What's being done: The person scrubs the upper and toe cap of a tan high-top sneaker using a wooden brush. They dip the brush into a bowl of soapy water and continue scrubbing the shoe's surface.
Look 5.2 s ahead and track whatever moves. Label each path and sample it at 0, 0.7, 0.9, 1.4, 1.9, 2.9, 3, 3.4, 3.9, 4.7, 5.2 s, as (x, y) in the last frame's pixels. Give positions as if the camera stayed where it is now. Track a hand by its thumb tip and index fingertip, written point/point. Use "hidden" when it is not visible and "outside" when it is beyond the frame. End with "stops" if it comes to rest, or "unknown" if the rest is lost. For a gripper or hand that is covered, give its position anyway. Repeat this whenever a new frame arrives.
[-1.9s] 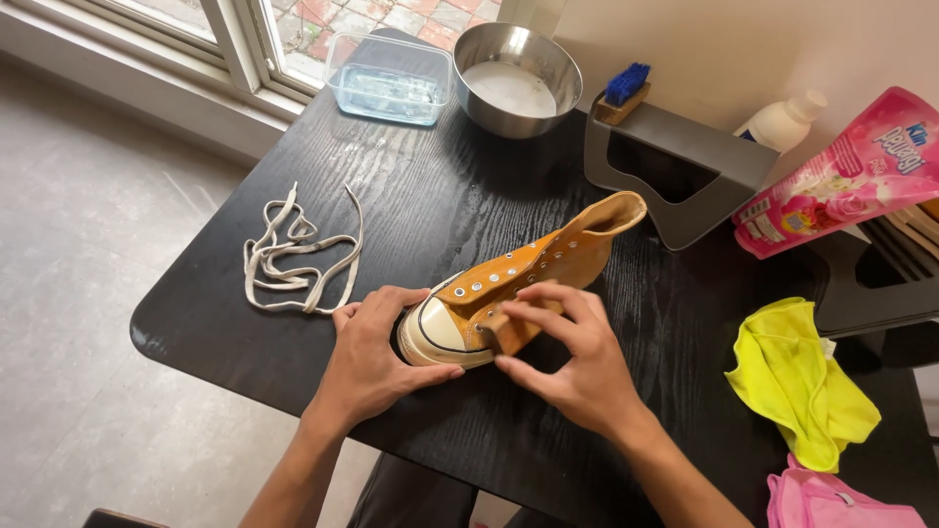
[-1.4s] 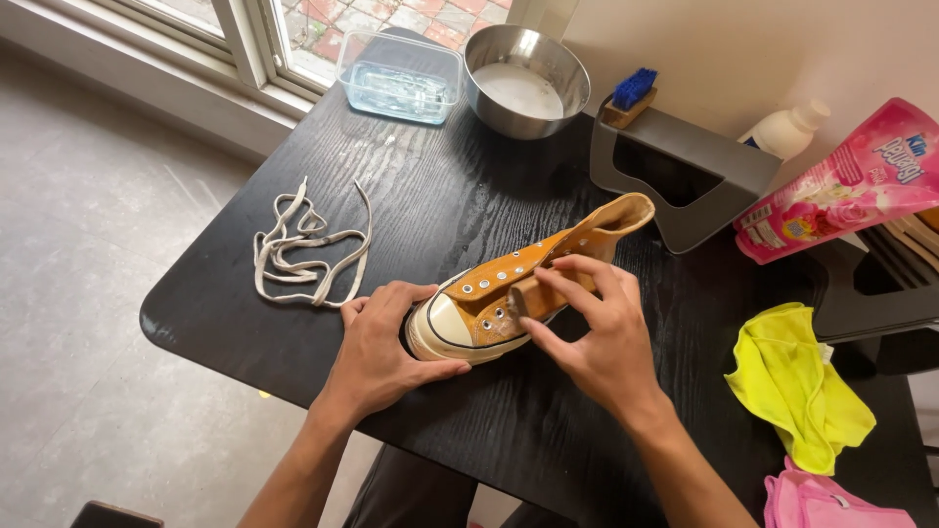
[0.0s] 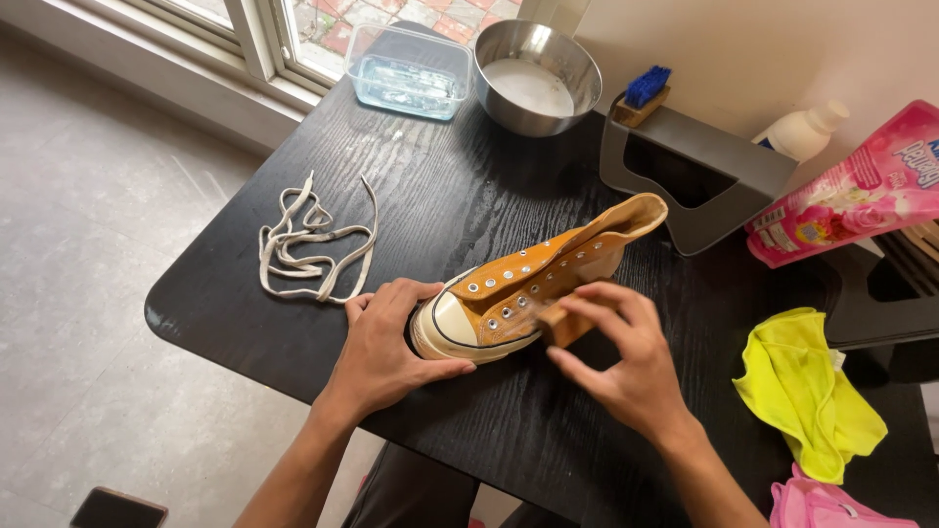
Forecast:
wooden scrub brush: (572, 318) (530, 310) (547, 301) (532, 305) (549, 328) (602, 291) (566, 311) (526, 318) (552, 288) (538, 298) (521, 320)
right hand: (556, 352)/(565, 303) (515, 349)/(526, 297) (526, 336)/(536, 288) (516, 345)/(527, 296) (536, 358)/(538, 309) (576, 320)/(593, 277) (547, 348)/(560, 299) (515, 346)/(519, 296) (523, 323)/(534, 275) (514, 333)/(524, 281) (511, 348)/(516, 295)

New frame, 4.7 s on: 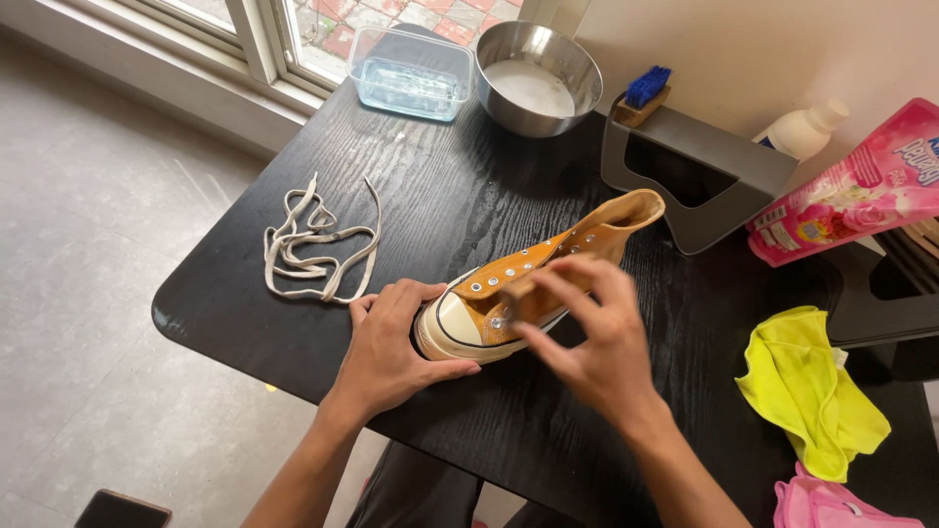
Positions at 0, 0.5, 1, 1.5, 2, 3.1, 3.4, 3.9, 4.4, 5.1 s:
wooden scrub brush: (540, 298) (523, 319) (562, 288) (537, 311) (532, 309) (560, 309) (552, 317) (542, 296) (583, 282) (648, 235)
left hand: (480, 372)/(444, 291) (480, 371)/(443, 290) (479, 374)/(443, 290) (480, 374)/(444, 290) (480, 374)/(445, 291) (481, 372)/(448, 285) (487, 297)/(476, 286) (464, 273)/(462, 279) (469, 284)/(463, 284) (493, 332)/(468, 284)
right hand: (516, 332)/(527, 281) (514, 347)/(518, 294) (563, 312)/(555, 270) (543, 334)/(532, 288) (532, 342)/(519, 293) (570, 332)/(563, 286) (561, 332)/(559, 285) (538, 332)/(532, 283) (577, 319)/(581, 275) (621, 258)/(650, 224)

